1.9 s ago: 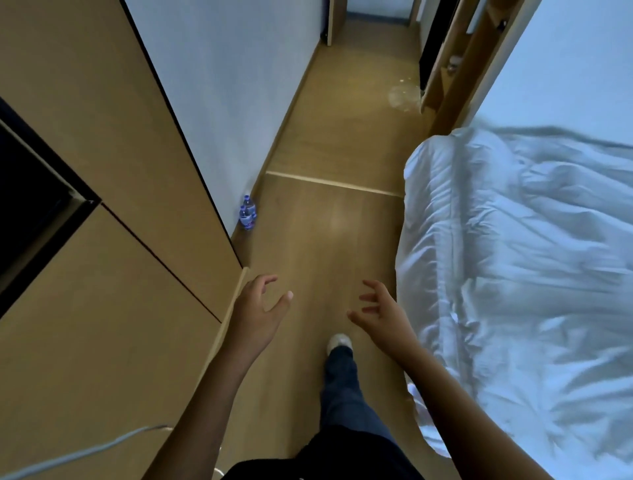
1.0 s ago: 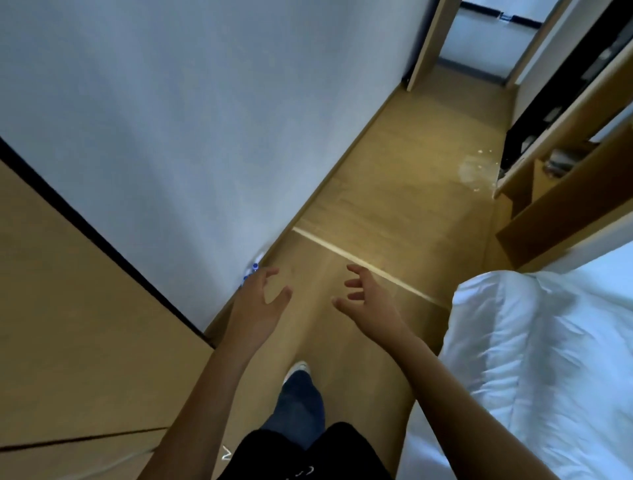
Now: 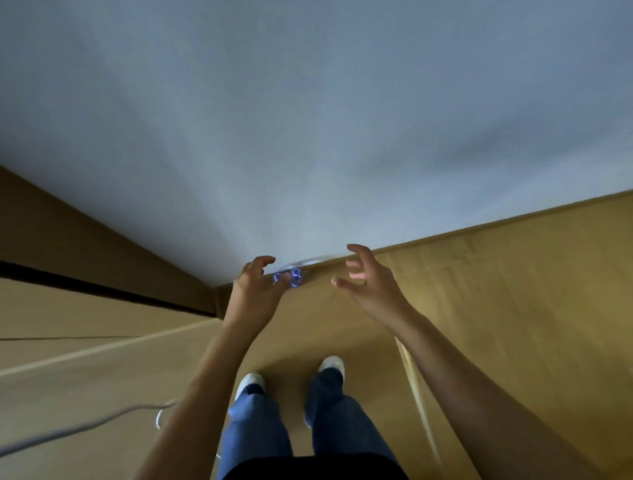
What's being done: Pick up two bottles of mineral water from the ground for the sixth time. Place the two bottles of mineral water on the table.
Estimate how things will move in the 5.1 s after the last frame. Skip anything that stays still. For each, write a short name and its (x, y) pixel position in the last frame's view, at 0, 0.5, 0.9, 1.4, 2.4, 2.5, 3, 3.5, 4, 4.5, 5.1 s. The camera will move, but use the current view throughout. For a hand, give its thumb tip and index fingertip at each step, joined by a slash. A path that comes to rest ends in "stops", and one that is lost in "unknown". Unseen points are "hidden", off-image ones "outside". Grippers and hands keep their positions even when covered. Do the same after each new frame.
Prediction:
clear water bottle with blue cap and label: (280, 278) (280, 278) (280, 278) (279, 281) (279, 285) (276, 285) (235, 289) (24, 472) outside outside hidden
clear water bottle with blue cap and label: (295, 277) (295, 277) (295, 277) (296, 277) (296, 281) (294, 280) (266, 275) (78, 406) outside outside hidden
left hand: (287, 273)/(273, 256) (280, 289)/(272, 281) (288, 300)/(279, 292) (285, 286)/(272, 273) (285, 289)/(280, 277) (283, 289)/(277, 277) (249, 292)/(228, 273) outside outside unknown
right hand: (333, 276)/(347, 244) (311, 282)/(318, 258) (304, 296)/(309, 277) (295, 287)/(298, 274) (290, 289)/(291, 278) (288, 289)/(289, 277) (256, 291)/(255, 262) (39, 473)/(4, 432) outside unknown

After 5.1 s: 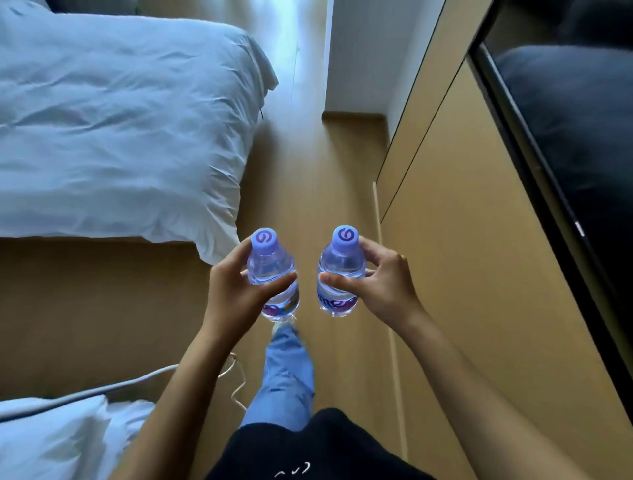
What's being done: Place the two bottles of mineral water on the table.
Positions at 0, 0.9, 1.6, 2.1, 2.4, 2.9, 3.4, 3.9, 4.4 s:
clear water bottle with blue cap and label: (272, 274) (281, 2) outside outside outside outside outside outside outside
clear water bottle with blue cap and label: (341, 271) (316, 27) outside outside outside outside outside outside outside
left hand: (295, 278)/(278, 245) (292, 33)/(282, 24) outside outside outside outside outside outside outside
right hand: (323, 275)/(333, 242) (306, 35)/(315, 28) outside outside outside outside outside outside outside

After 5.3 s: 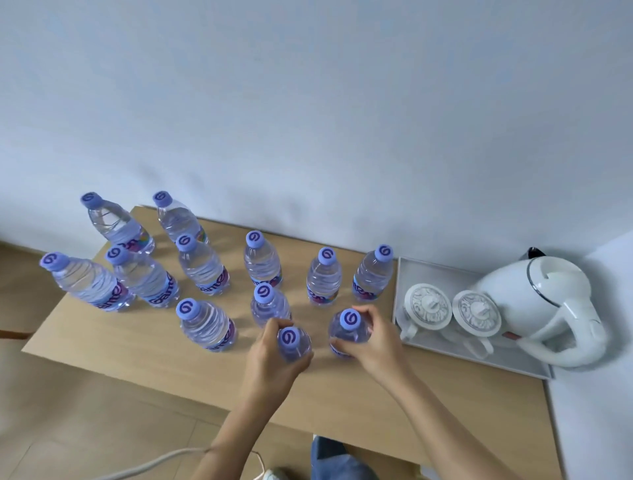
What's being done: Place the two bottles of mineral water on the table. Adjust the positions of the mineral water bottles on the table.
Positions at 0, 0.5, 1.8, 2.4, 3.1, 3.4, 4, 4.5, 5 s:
clear water bottle with blue cap and label: (270, 305) (270, 305) (231, 281) (40, 129) (12, 117) outside outside outside (67, 71)
left hand: (312, 356)/(294, 335) (311, 355)/(293, 330) (238, 332)/(207, 293) (81, 255)/(28, 181) (58, 257)/outside outside outside (53, 289)/outside (83, 352)/(108, 178)
right hand: (329, 343)/(349, 313) (337, 343)/(355, 314) (190, 285)/(203, 260) unknown

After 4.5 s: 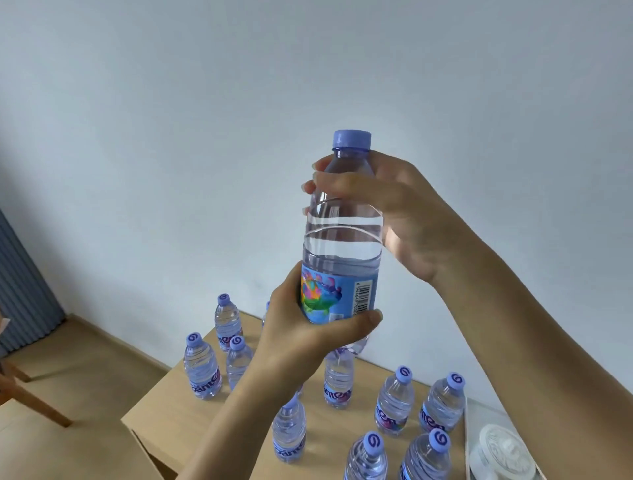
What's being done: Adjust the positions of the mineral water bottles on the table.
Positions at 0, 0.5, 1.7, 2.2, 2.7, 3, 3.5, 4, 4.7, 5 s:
clear water bottle with blue cap and label: (342, 244) (363, 252) (275, 257) (203, 280) (178, 260) (162, 224) (179, 198) (203, 192) (213, 203) (227, 226)
left hand: (380, 324)/(356, 279) (393, 347)/(378, 290) (298, 376)/(286, 313) (228, 400)/(197, 324) (187, 359)/(185, 306) (173, 292)/(168, 262) (178, 251)/(184, 234) (205, 237)/(201, 215) (199, 232)/(202, 216) (214, 253)/(216, 236)
right hand: (318, 185)/(317, 176) (342, 206)/(335, 187) (238, 200)/(226, 179) (127, 234)/(150, 216) (117, 226)/(118, 206) (116, 191)/(110, 177) (144, 163)/(132, 151) (164, 165)/(168, 156) (179, 168)/(195, 168) (198, 197)/(208, 192)

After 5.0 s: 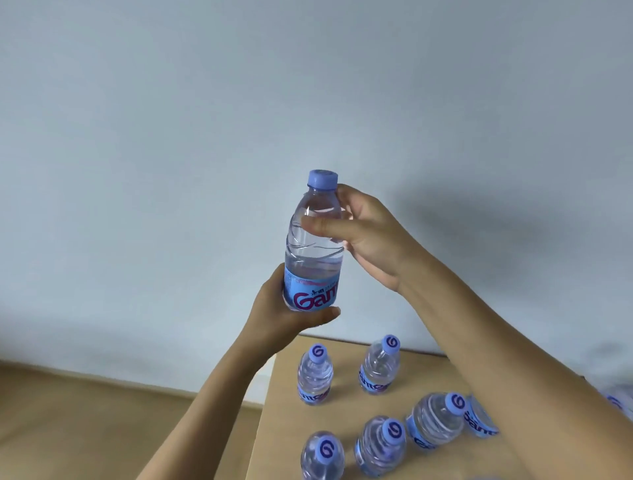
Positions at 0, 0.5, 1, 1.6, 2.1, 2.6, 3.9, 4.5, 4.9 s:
clear water bottle with blue cap and label: (315, 247) (302, 305) (299, 337) (299, 330) (299, 331) (299, 331) (299, 331) hidden hidden
clear water bottle with blue cap and label: (315, 375) (315, 375) (315, 375) (315, 375) (315, 375) (313, 374) (318, 233) (334, 234) (335, 242)
left hand: (337, 314)/(315, 274) (306, 345)/(296, 307) (297, 362)/(293, 335) (292, 355)/(290, 332) (289, 364)/(279, 342) (296, 405)/(294, 369) (327, 319)/(332, 279) (358, 322)/(335, 259) (346, 343)/(350, 280)
right hand: (301, 220)/(304, 202) (288, 294)/(295, 279) (281, 329)/(289, 309) (282, 318)/(296, 307) (296, 311)/(312, 315) (289, 365)/(299, 351) (276, 160)/(272, 160) (285, 158)/(301, 163) (297, 161)/(285, 158)

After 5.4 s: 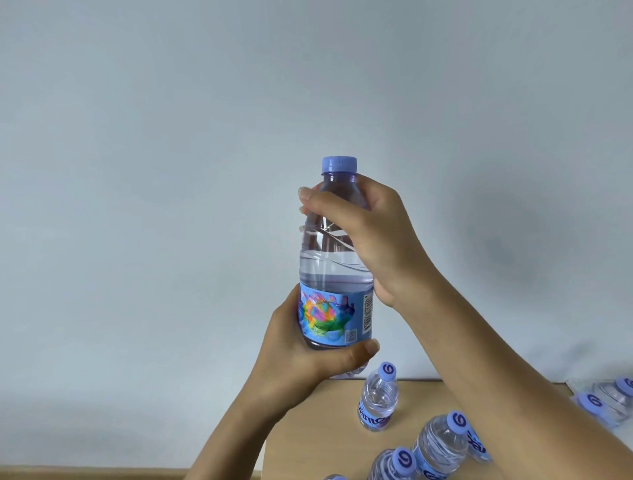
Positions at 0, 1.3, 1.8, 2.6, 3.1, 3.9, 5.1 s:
clear water bottle with blue cap and label: (336, 267) (343, 266) (340, 256) (339, 252) (334, 258) (319, 282) (328, 403)
left hand: (374, 348)/(352, 298) (374, 353)/(377, 302) (379, 345)/(359, 287) (378, 342)/(354, 286) (368, 346)/(356, 296) (348, 347)/(320, 307) (327, 436)/(318, 396)
right hand: (304, 196)/(315, 203) (331, 187)/(308, 196) (309, 190)/(320, 197) (307, 179)/(319, 191) (318, 180)/(307, 190) (314, 240)/(311, 230) (323, 386)/(324, 369)

